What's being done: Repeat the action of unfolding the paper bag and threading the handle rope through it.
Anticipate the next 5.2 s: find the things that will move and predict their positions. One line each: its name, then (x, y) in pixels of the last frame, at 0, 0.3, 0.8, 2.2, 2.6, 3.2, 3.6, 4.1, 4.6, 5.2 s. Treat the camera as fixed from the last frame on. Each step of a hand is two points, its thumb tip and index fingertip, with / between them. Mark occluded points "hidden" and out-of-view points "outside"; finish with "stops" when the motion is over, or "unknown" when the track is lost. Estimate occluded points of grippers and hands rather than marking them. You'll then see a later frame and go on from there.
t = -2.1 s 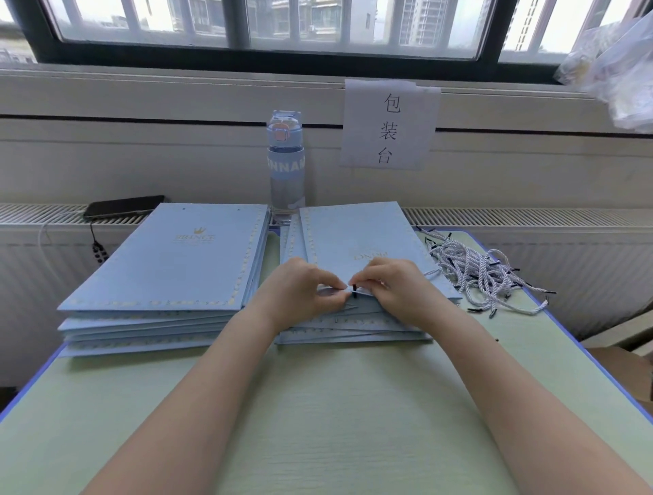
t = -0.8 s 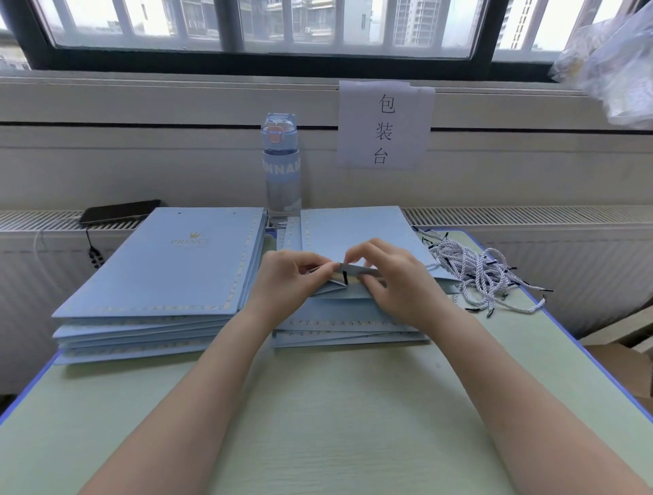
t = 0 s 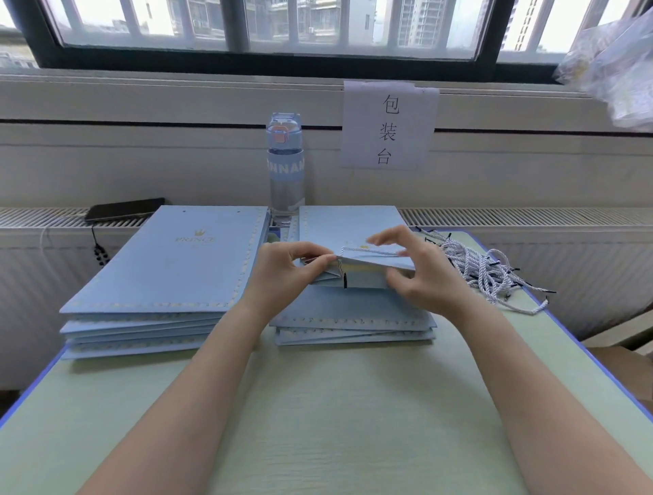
light blue paper bag: (355, 235) (347, 238) (346, 239) (340, 245) (338, 244) (341, 244) (337, 235) (335, 232) (337, 238) (333, 238)
white handle rope with black tips: (375, 251) (354, 267) (376, 263) (350, 252) (348, 249) (354, 246) (359, 241) (352, 240) (344, 238) (366, 255)
left hand: (330, 257)/(332, 255) (312, 261)/(309, 254) (283, 238)/(284, 236) (347, 296)/(349, 294) (353, 279)/(345, 279) (352, 257)/(346, 259) (361, 268)/(354, 264) (352, 259)/(346, 262) (321, 246)/(325, 251) (305, 245)/(315, 248)
right hand: (388, 268)/(370, 244) (368, 281)/(359, 265) (409, 281)/(402, 263) (363, 277)/(364, 267) (362, 274)/(360, 266) (373, 270)/(370, 273) (381, 245)/(385, 267) (372, 243)/(367, 251) (367, 266)/(350, 261) (385, 270)/(383, 274)

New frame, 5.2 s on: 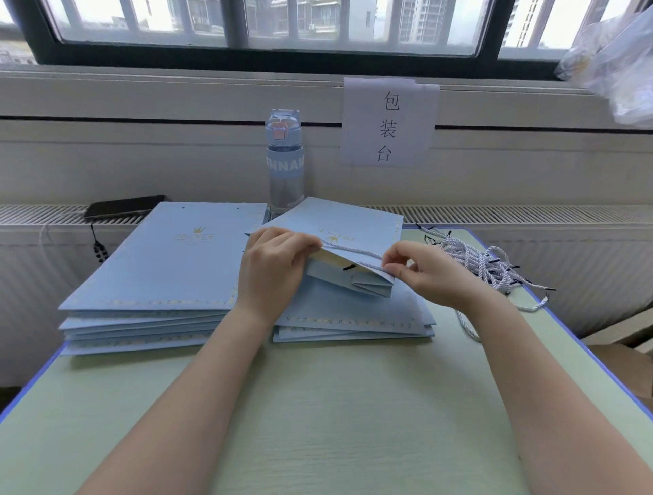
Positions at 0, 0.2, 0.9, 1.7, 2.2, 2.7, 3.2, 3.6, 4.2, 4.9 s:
light blue paper bag: (333, 235) (335, 233) (348, 215) (339, 187) (350, 213) (350, 246) (353, 274) (400, 174) (347, 183) (349, 167)
left hand: (304, 242)/(315, 245) (306, 241)/(315, 243) (321, 228)/(264, 172) (273, 203)/(273, 205) (290, 232)/(276, 205) (299, 239)/(285, 203) (355, 280)/(354, 252) (333, 227)/(276, 203) (268, 202)/(237, 190) (317, 225)/(264, 180)
right hand: (385, 267)/(382, 271) (395, 254)/(394, 257) (417, 221)/(420, 207) (389, 230)/(386, 231) (413, 208)/(403, 237) (404, 251)/(400, 217) (394, 251)/(398, 244) (418, 225)/(427, 210) (417, 229)/(416, 212) (420, 220)/(436, 206)

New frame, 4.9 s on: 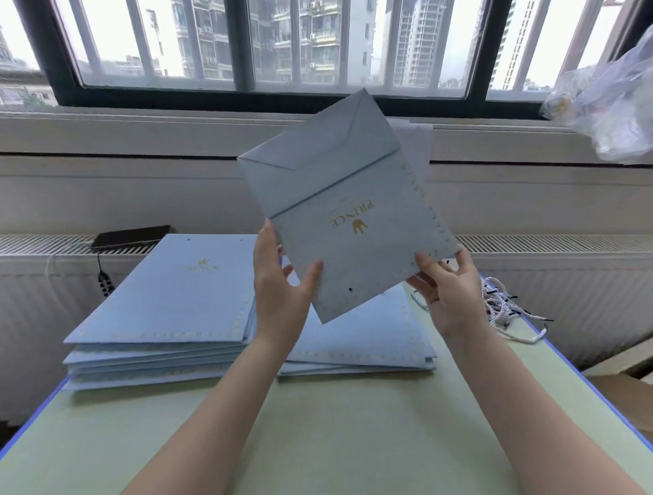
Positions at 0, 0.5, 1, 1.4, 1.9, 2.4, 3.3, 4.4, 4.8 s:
light blue paper bag: (349, 204) (354, 272) (348, 278) (367, 282) (369, 281) (368, 281) (372, 283) (375, 281) (370, 278)
white handle rope with black tips: hidden hidden (447, 298) (433, 302) (379, 318) (369, 315) (442, 315) stops
left hand: (318, 259)/(269, 216) (359, 321)/(350, 294) (330, 318)/(336, 304) (347, 330)/(346, 311) (344, 331)/(335, 311) (344, 332)/(336, 315) (349, 335)/(340, 316) (347, 304)/(348, 304) (339, 295)/(343, 294)
right hand: (417, 254)/(432, 240) (402, 285)/(404, 277) (430, 307)/(425, 307) (414, 266)/(400, 265) (428, 281)/(405, 269) (399, 292)/(396, 295) (363, 310)/(353, 308) (361, 312)/(346, 314) (358, 312)/(347, 300)

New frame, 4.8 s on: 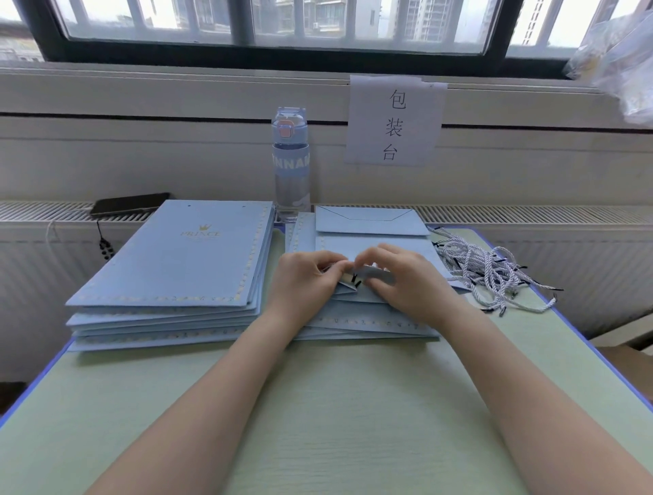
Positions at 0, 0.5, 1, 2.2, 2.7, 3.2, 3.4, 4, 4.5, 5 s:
light blue paper bag: (377, 244) (375, 241) (369, 235) (346, 239) (347, 246) (347, 247) (344, 244) (339, 252) (340, 248) (341, 254)
white handle rope with black tips: (454, 279) (456, 272) (405, 245) (355, 250) (360, 254) (368, 254) (365, 254) (363, 261) (361, 255) (351, 257)
left hand: (345, 261)/(349, 261) (351, 261)/(354, 262) (318, 237)/(318, 232) (353, 273)/(353, 272) (364, 283)/(364, 284) (364, 264)/(352, 267) (361, 255)/(349, 259) (366, 265)/(354, 262) (366, 275)/(352, 276) (320, 264)/(315, 264)
right hand: (364, 279)/(353, 266) (362, 271)/(358, 271) (413, 248)/(407, 241) (407, 256)/(393, 257) (390, 271)/(381, 271) (396, 259)/(379, 269) (388, 260)/(378, 268) (383, 287)/(366, 289) (389, 273)/(376, 263) (380, 274)/(370, 260)

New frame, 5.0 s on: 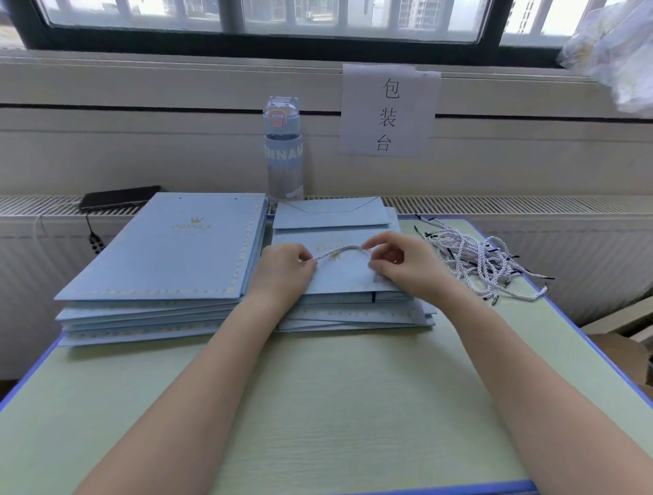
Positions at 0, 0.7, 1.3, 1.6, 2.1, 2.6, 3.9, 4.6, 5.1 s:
light blue paper bag: (335, 245) (331, 246) (323, 227) (332, 222) (368, 183) (350, 194) (349, 245) (349, 248) (343, 247)
white handle rope with black tips: hidden hidden (380, 259) (377, 264) (376, 240) (364, 192) (354, 230) stops
white handle rope with black tips: (345, 248) (370, 248) (347, 236) (351, 227) hidden hidden hidden hidden hidden
left hand: (313, 256)/(309, 256) (352, 305)/(348, 265) (342, 246)/(330, 260) (346, 238)/(337, 240) (297, 204)/(273, 176) (284, 191)/(289, 203) (320, 259)/(290, 225) (322, 262)/(297, 234) (320, 261)/(299, 225)
right hand: (374, 265)/(363, 251) (382, 242)/(381, 225) (403, 254)/(383, 238) (391, 237)/(387, 229) (441, 188)/(444, 174) (413, 210)/(400, 212) (393, 260)/(397, 240) (389, 261)/(396, 244) (377, 260)/(400, 236)

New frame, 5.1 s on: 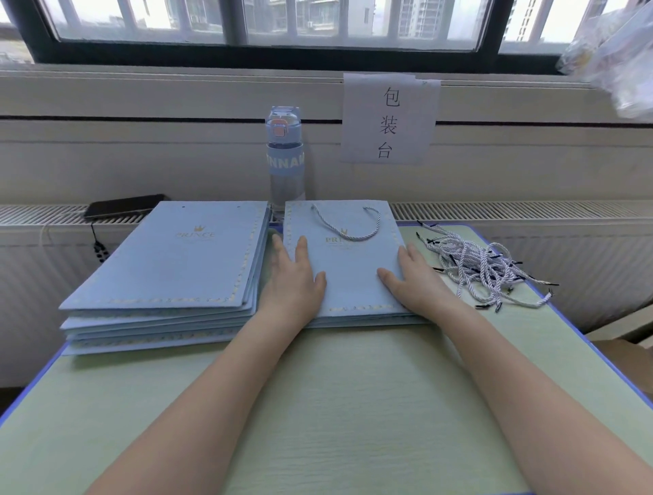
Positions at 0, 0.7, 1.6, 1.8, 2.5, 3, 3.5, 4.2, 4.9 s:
light blue paper bag: (345, 255) (407, 294) (407, 294) (407, 294) (407, 294) (407, 294) (407, 294) hidden hidden
light blue paper bag: (183, 252) (188, 258) (333, 254) (353, 247) (370, 216) (367, 211) (372, 232) (357, 240) (358, 239)
left hand: (322, 268)/(301, 233) (251, 262)/(239, 246) (361, 283)/(386, 258) (376, 314)/(397, 264) (321, 278)/(352, 255) (303, 240)/(308, 228) (340, 265)/(343, 244) (328, 295)/(318, 273) (327, 286)/(331, 283)
right hand: (379, 268)/(402, 242) (358, 279)/(348, 260) (431, 214)/(421, 216) (444, 227)/(454, 208) (457, 221)/(449, 196) (415, 208)/(402, 201) (347, 265)/(351, 256) (357, 288)/(355, 279) (445, 266)/(436, 252)

